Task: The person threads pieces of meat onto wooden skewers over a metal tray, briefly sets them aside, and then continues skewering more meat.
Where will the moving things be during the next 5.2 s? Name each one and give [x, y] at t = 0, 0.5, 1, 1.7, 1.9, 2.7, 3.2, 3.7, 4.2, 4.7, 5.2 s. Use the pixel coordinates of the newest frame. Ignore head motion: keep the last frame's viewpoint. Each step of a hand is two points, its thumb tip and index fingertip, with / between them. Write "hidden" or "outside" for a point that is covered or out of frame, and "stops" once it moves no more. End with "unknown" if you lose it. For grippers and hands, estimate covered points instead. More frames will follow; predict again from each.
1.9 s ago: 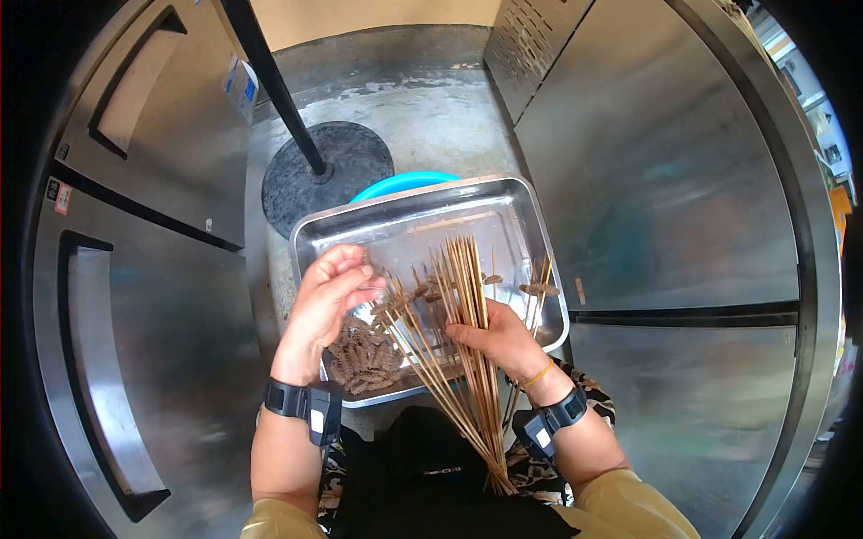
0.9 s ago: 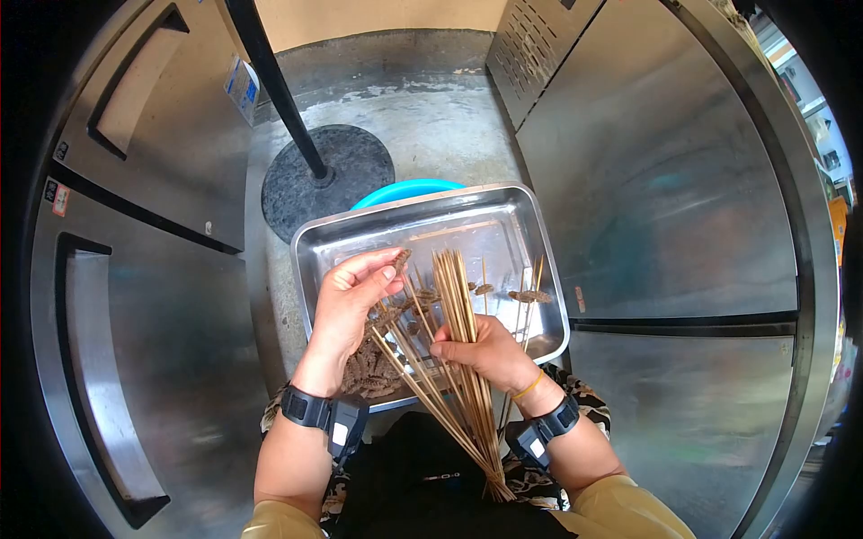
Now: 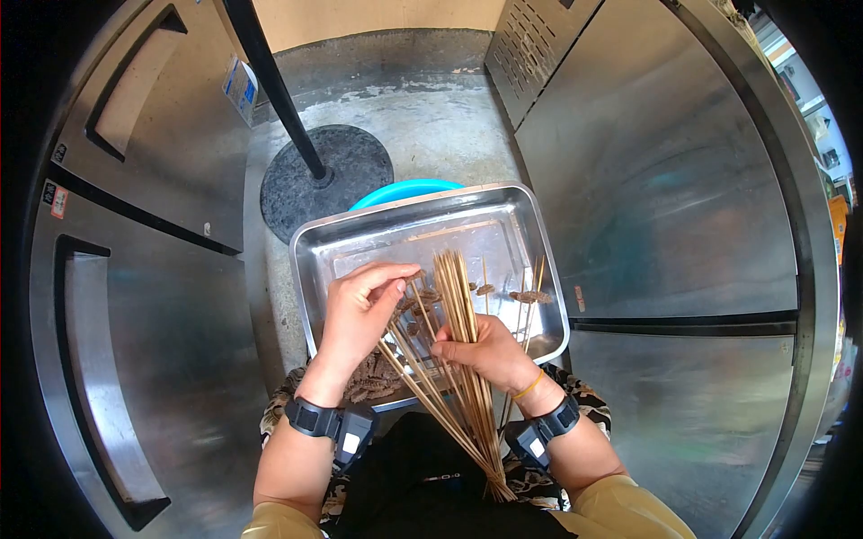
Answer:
bundle of wooden skewers: [462, 371] [480, 368] [487, 365] [471, 368] [470, 368] [464, 370] [465, 371] [480, 366] [487, 364] [485, 365] [468, 369]
brown meat piece: hidden hidden hidden [408, 262] [406, 256] [407, 257] [414, 265] [441, 285] hidden hidden hidden
brown meat piece: hidden hidden hidden hidden hidden hidden hidden hidden hidden [382, 284] [405, 255]
left hand: [403, 285]/[414, 271] [362, 287]/[363, 277] [356, 325]/[364, 318] [401, 268]/[406, 252] [395, 258]/[401, 248] [393, 252]/[406, 249] [403, 263]/[412, 259] [424, 285]/[427, 282] [373, 328]/[368, 313] [379, 274]/[385, 273] [400, 260]/[398, 249]
right hand: [435, 348]/[439, 345] [461, 329]/[470, 327] [472, 328]/[478, 323] [452, 339]/[452, 327] [447, 339]/[449, 330] [437, 344]/[438, 338] [438, 346]/[439, 341] [458, 327]/[461, 319] [481, 322]/[481, 311] [467, 332]/[468, 322] [442, 344]/[442, 334]

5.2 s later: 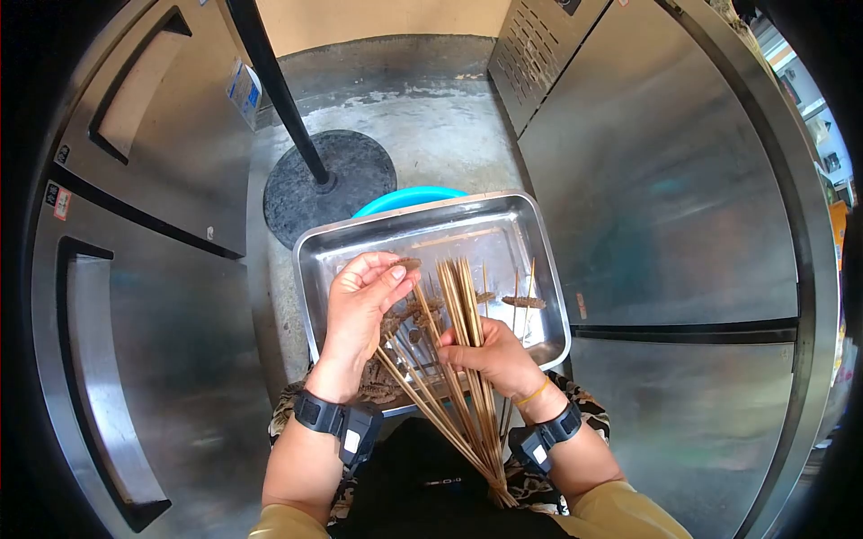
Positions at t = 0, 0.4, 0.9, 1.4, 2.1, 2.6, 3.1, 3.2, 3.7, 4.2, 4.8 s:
bundle of wooden skewers: [467, 377] [468, 377] [468, 377] [480, 375] [477, 381] [501, 375] [489, 376] [487, 373] [487, 365] [474, 371] [465, 376]
brown meat piece: [406, 264] [415, 267] [420, 273] [451, 301] hidden hidden hidden hidden hidden hidden hidden
brown meat piece: hidden hidden hidden hidden hidden hidden [341, 310] [341, 312] [362, 290] [388, 262] [409, 260]
left hand: [401, 270]/[400, 258] [411, 276]/[410, 258] [417, 283]/[417, 266] [445, 313]/[451, 297] [362, 321]/[354, 318] [413, 381]/[417, 367] [366, 348]/[372, 333] [362, 350]/[374, 335] [365, 323]/[365, 307] [383, 269]/[395, 254] [406, 267]/[416, 249]
right hand: [441, 353]/[442, 343] [443, 351]/[443, 343] [443, 350]/[442, 344] [455, 341]/[456, 335] [466, 350]/[459, 355] [496, 333]/[494, 343] [481, 343]/[474, 337] [476, 341]/[472, 333] [472, 332]/[476, 330] [446, 344]/[453, 342] [439, 354]/[443, 348]

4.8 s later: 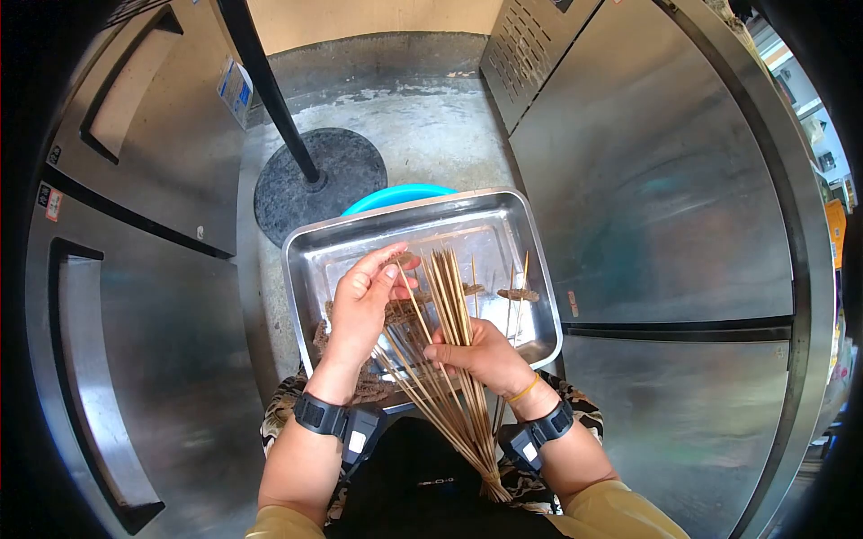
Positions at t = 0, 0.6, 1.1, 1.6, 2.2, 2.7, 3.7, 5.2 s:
bundle of wooden skewers: [456, 373] [454, 373] [456, 372] [459, 372] [486, 363] [481, 368] [451, 373] [457, 373]
brown meat piece: hidden hidden hidden hidden hidden hidden [402, 266] [413, 280]
left hand: [396, 265]/[405, 247] [391, 266]/[402, 242] [395, 268]/[405, 247] [400, 275]/[413, 254] [350, 300]/[347, 285] [350, 307]/[355, 293] [396, 267]/[407, 263] [414, 285]/[423, 283]
right hand: [429, 351]/[433, 346] [426, 352]/[432, 348] [428, 353]/[434, 348] [431, 352]/[436, 349] [480, 323]/[485, 325] [464, 329]/[476, 324] [426, 342]/[427, 337] [434, 342]/[435, 337]

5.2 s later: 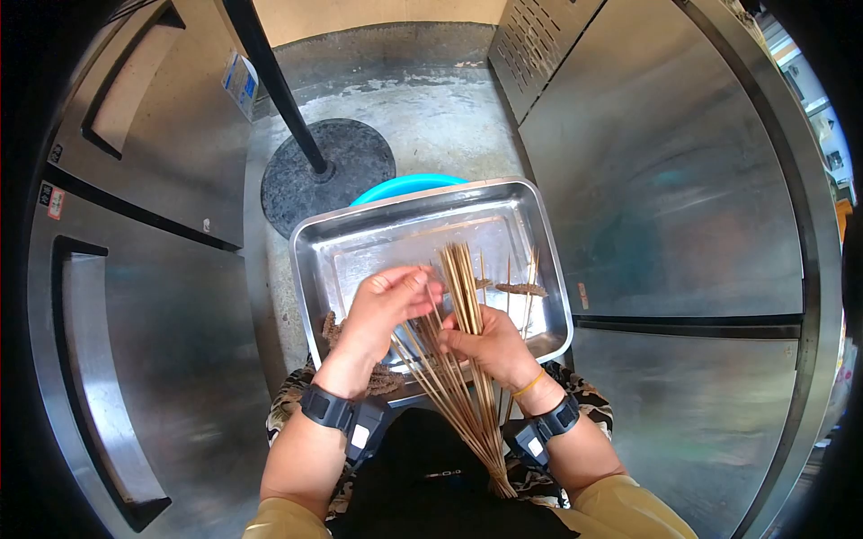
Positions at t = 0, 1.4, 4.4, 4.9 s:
left hand: [423, 275]/[432, 274] [353, 325]/[358, 309] unknown
right hand: [444, 334]/[445, 329] [473, 318]/[484, 304] unknown

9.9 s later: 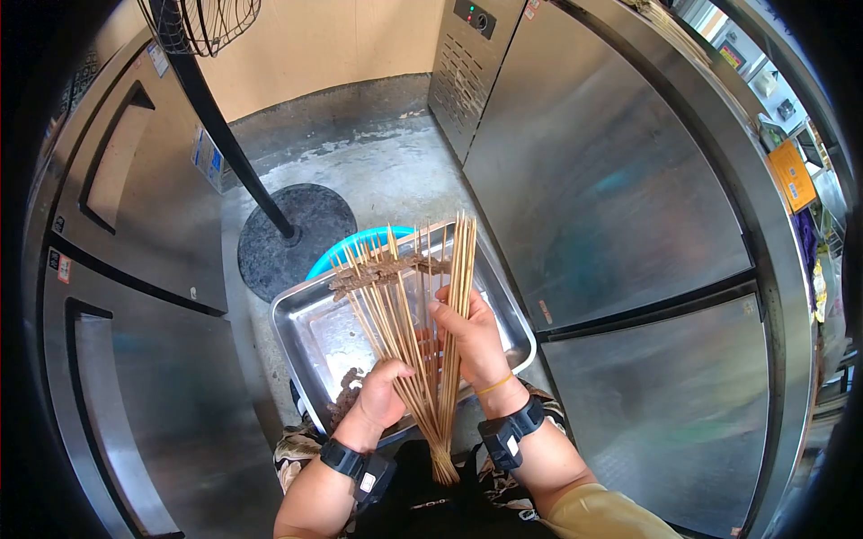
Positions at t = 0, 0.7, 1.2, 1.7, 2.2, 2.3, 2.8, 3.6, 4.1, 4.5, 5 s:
bundle of wooden skewers: [426, 345] [433, 347] [437, 354] [433, 349] [443, 346] [443, 346] [439, 348] [448, 386] [471, 395] [470, 400] [462, 400]
left hand: [410, 370]/[431, 336] [414, 367]/[438, 334] [405, 365]/[434, 331] [400, 369]/[427, 337] [400, 365]/[428, 320] [402, 364]/[428, 318] [405, 366]/[432, 332] [443, 370]/[463, 374] [361, 371]/[358, 358] [353, 379]/[350, 362] [358, 333]/[366, 323]
right hand: [434, 303]/[441, 301] [449, 302]/[449, 306] [477, 299]/[474, 310] [472, 301]/[470, 307] [480, 304]/[475, 310] [477, 306]/[471, 313] [450, 312]/[448, 310] [438, 313]/[429, 322] [455, 335]/[449, 345] [446, 347]/[440, 354] [439, 355]/[434, 349]

